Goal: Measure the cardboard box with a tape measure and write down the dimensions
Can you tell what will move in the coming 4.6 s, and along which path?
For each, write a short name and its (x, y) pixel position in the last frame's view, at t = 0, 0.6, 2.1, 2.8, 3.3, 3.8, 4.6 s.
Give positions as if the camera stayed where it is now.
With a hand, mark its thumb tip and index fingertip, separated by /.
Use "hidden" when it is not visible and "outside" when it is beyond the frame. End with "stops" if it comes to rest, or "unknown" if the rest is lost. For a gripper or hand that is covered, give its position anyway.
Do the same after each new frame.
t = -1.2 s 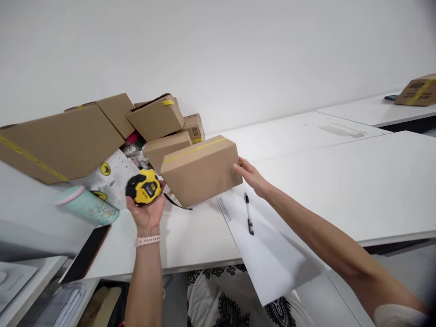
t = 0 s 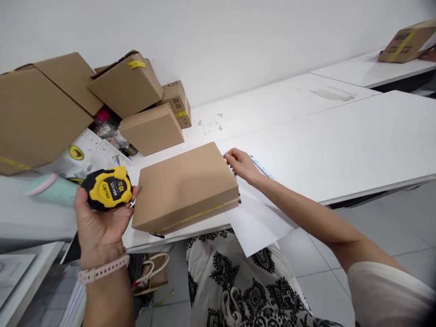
yellow and black tape measure: (108, 189) (128, 187) (97, 209) (100, 198) (101, 198) (97, 200) (91, 205)
left hand: (92, 178)/(97, 174) (120, 187)/(129, 178) (85, 200)/(97, 206) (86, 188)/(99, 193) (87, 188)/(100, 194) unknown
right hand: (225, 158)/(224, 161) (229, 151)/(229, 154) (213, 153)/(215, 152) (208, 159)/(202, 161) (207, 159)/(202, 161) stops

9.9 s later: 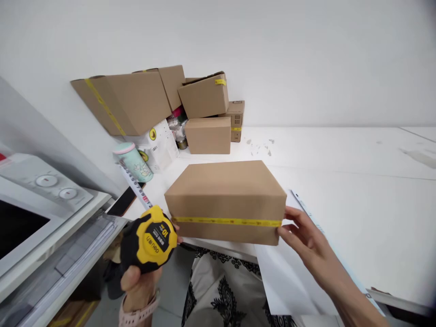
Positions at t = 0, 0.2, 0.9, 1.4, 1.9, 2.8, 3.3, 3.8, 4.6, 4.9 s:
brown cardboard box with yellow tape strip: (225, 202) (234, 203) (229, 180) (222, 183) stops
yellow and black tape measure: (149, 241) (141, 229) (206, 239) (255, 189) (255, 186) (255, 200) (267, 217) (275, 233) (281, 265) (262, 244)
left hand: (137, 262)/(147, 215) (117, 261)/(143, 201) (193, 253)/(211, 215) (262, 171)/(264, 186) (263, 168)/(262, 183) (260, 180)/(263, 192) (275, 200)/(274, 216) (303, 222)/(280, 227) (314, 325)/(281, 246) (266, 269)/(257, 217)
right hand: (279, 227)/(275, 207) (283, 210)/(285, 191) (265, 154)/(259, 151) (234, 138)/(229, 146) (240, 153)/(230, 148) (238, 149)/(229, 153) (227, 152)/(237, 160) (225, 152)/(236, 160) (284, 186)/(269, 181) (292, 206)/(282, 203)

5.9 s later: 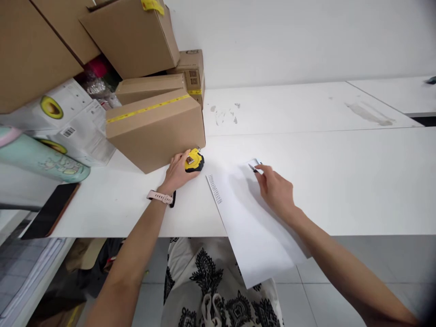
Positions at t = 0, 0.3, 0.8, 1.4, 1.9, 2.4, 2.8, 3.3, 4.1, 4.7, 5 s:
black and clear pen: (260, 174) (248, 199) (233, 205) (232, 195) (227, 192) stops
left hand: (196, 171)/(189, 151) (229, 234)/(227, 208) (219, 229)/(230, 218) (222, 225)/(227, 211) stops
right hand: (256, 172)/(254, 170) (258, 181)/(249, 176) (236, 183)/(223, 189) (220, 193)/(227, 194) (221, 196)/(230, 199) stops

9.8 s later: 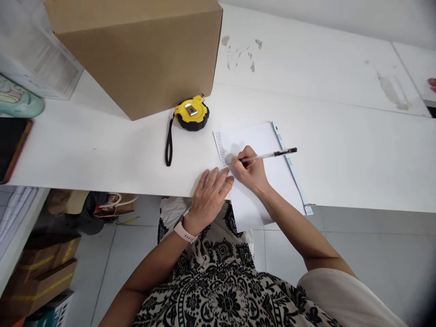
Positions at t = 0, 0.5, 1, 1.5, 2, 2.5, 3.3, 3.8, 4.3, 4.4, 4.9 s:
brown cardboard box with yellow tape strip: (141, 53) (141, 53) (141, 53) (141, 53) (141, 53) (147, 55) (186, 126) (173, 123) stops
yellow and black tape measure: (192, 114) (192, 114) (192, 114) (195, 111) (60, 87) (92, 93) hidden (66, 170) (18, 72) (9, 65) outside
black and clear pen: (264, 156) (270, 157) (249, 167) (256, 172) stops
left hand: (223, 190)/(232, 178) (221, 190)/(232, 178) (214, 183)/(220, 166) (205, 126)/(189, 101) (72, 100)/(48, 69) (82, 102)/(92, 78) unknown
right hand: (232, 159)/(241, 163) (235, 154)/(242, 160) (255, 151)/(243, 140) (233, 139)/(223, 129) (221, 89)/(222, 65) (210, 82)/(205, 63) (279, 46)/(241, 98) unknown

